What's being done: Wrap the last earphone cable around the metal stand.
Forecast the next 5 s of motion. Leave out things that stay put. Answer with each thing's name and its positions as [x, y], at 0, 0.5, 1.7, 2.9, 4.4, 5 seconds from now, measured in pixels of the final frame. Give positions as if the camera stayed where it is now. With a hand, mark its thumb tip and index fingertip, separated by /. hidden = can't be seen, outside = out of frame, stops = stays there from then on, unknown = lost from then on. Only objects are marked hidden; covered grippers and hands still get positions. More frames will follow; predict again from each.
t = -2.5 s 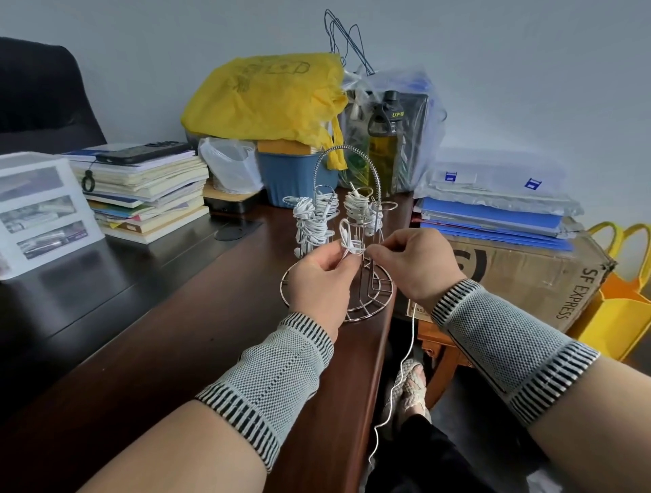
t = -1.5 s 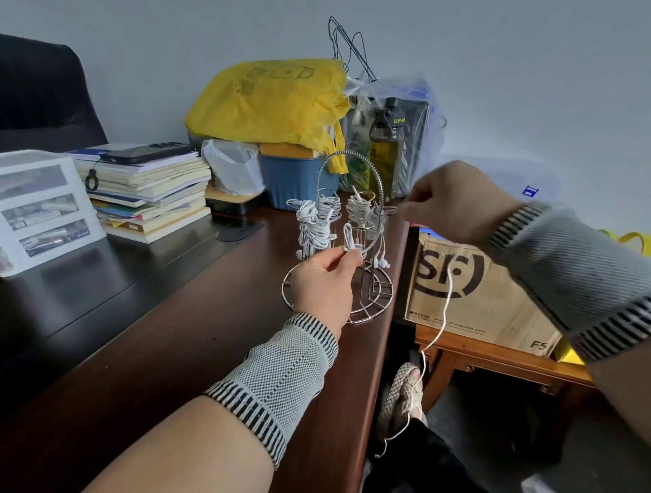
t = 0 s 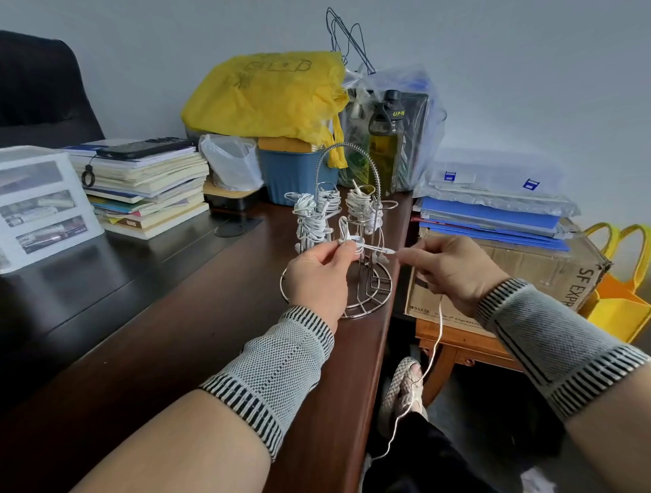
left hand: [350, 240]/[353, 242] [353, 238]/[355, 244] [347, 239]/[354, 246] [353, 241]/[354, 246] [351, 237]/[354, 247] [328, 253]/[341, 250]
right hand: [393, 250]/[405, 265] [358, 193]/[372, 207] [391, 255]/[398, 268] [374, 249]/[377, 259] [374, 242]/[374, 251] [367, 250]/[365, 246]

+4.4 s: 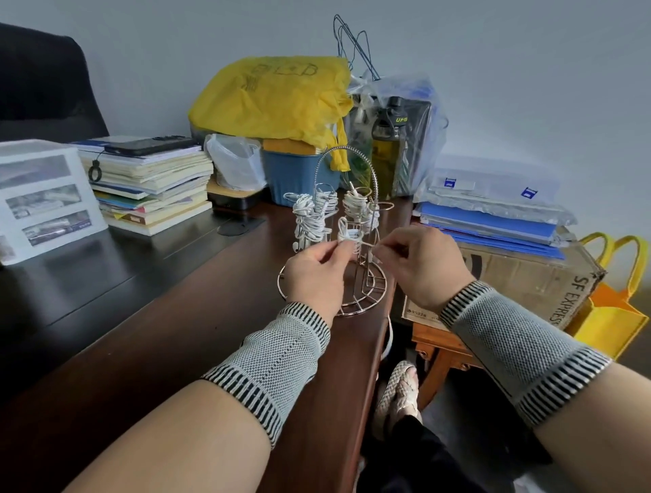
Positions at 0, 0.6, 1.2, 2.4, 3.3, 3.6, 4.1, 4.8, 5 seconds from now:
white earphone cable: [352, 238] [350, 244] [354, 242] [361, 234] [356, 240] [343, 240] [337, 239] stops
left hand: [352, 238]/[356, 248] [330, 253]/[343, 250] [349, 260]/[348, 272] [346, 206]/[351, 203] [337, 231]/[344, 242] [322, 225]/[329, 234] [318, 246]/[322, 251] [333, 250]/[330, 265] [329, 260]/[344, 248]
right hand: [375, 244]/[375, 252] [368, 251]/[366, 247] [375, 244]/[373, 257] [380, 215]/[387, 238] [364, 215]/[378, 237] [356, 217]/[370, 239] [353, 235]/[359, 241] [344, 252]/[334, 242] [335, 254]/[333, 241]

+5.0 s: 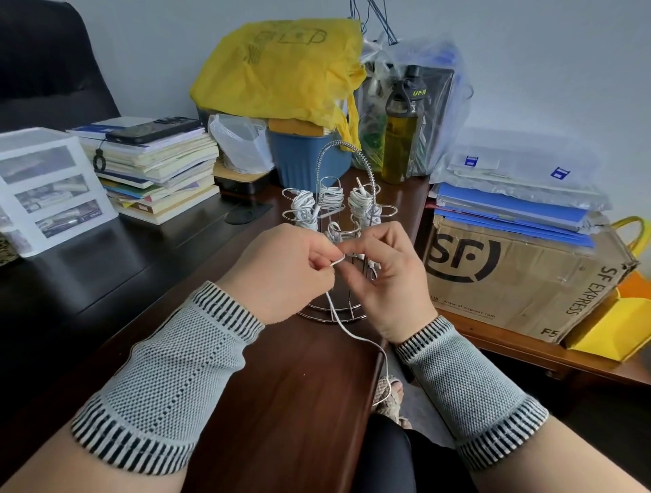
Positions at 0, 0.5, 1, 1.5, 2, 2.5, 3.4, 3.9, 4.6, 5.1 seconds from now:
left hand: [331, 267]/[348, 253] [337, 229]/[341, 231] [324, 210]/[333, 247] [323, 237]/[325, 265] [329, 246]/[331, 254] [328, 254]/[333, 247] [322, 275]/[329, 273] [338, 203]/[337, 233] [324, 222]/[340, 247] [332, 244]/[336, 261]
right hand: [338, 259]/[336, 245] [352, 247]/[353, 251] [365, 222]/[359, 246] [361, 221]/[367, 250] [354, 231]/[356, 231] [348, 232]/[353, 239] [347, 251]/[343, 244] [363, 227]/[355, 241] [364, 225]/[355, 246] [364, 225]/[362, 247]

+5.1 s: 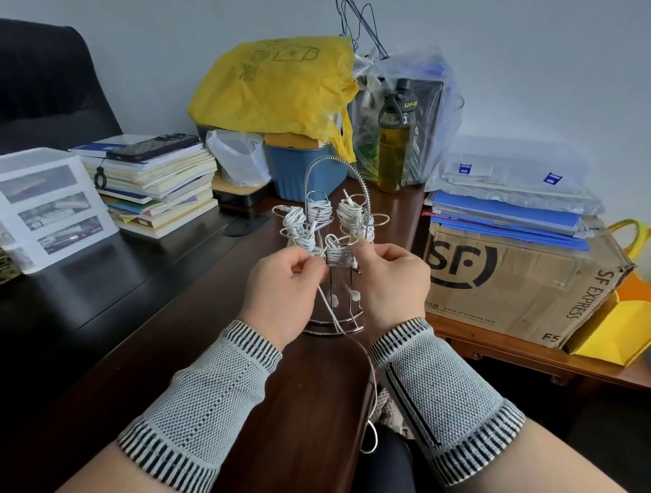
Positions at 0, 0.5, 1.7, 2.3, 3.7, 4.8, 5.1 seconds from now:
left hand: [324, 255]/[329, 271] [323, 260]/[326, 281] [312, 251]/[315, 253] [319, 232]/[330, 266] [312, 251]/[329, 264] [311, 241]/[324, 250] [321, 245]/[329, 249]
right hand: [356, 236]/[355, 257] [346, 236]/[351, 245] [345, 254]/[343, 257] [362, 236]/[356, 271] [351, 256]/[352, 255] [345, 251]/[344, 252] [345, 245]/[338, 256]

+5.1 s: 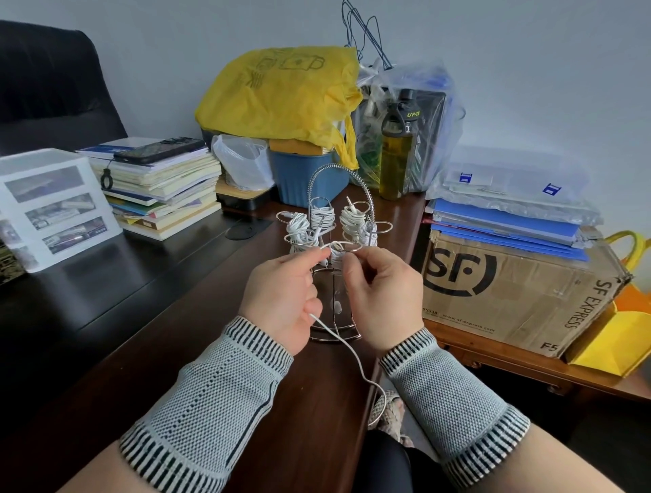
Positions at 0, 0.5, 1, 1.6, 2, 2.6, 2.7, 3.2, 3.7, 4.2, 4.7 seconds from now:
left hand: [325, 250]/[333, 254] [326, 246]/[331, 246] [304, 249]/[306, 280] [308, 238]/[305, 274] [311, 254]/[305, 283] [336, 277]/[328, 293] [338, 279]/[328, 291] [333, 252]/[335, 253] [316, 243]/[319, 281] [312, 246]/[328, 262] [312, 261]/[328, 272]
right hand: [349, 250]/[342, 260] [348, 252]/[343, 263] [337, 255]/[336, 260] [336, 255]/[336, 260] [337, 255]/[336, 259] [338, 275]/[327, 263] [335, 276]/[324, 262] [346, 257]/[351, 263] [355, 250]/[348, 264] [355, 249]/[349, 271] [350, 243]/[348, 261]

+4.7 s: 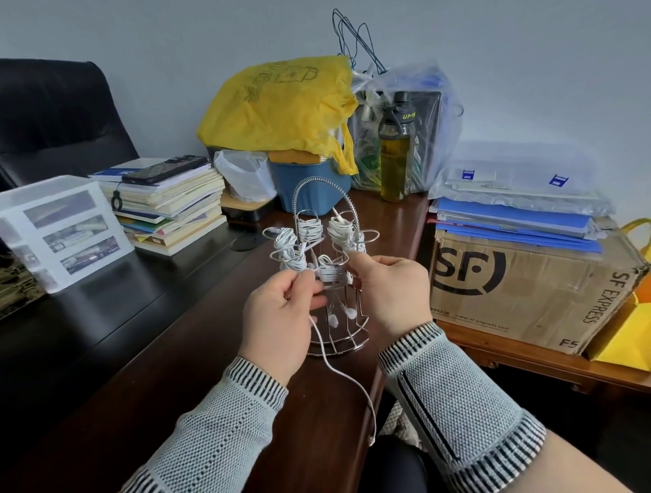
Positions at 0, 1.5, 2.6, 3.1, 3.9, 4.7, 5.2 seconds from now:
left hand: [308, 270]/[324, 280] [333, 301]/[337, 296] [320, 252]/[331, 278] [303, 269]/[321, 285] [325, 299]/[338, 301] [306, 294]/[320, 301] [302, 296]/[319, 313]
right hand: [344, 250]/[344, 267] [352, 291]/[340, 275] [358, 258]/[356, 271] [350, 248]/[353, 281] [338, 297]/[336, 300] [333, 309]/[336, 322] [336, 317]/[339, 333]

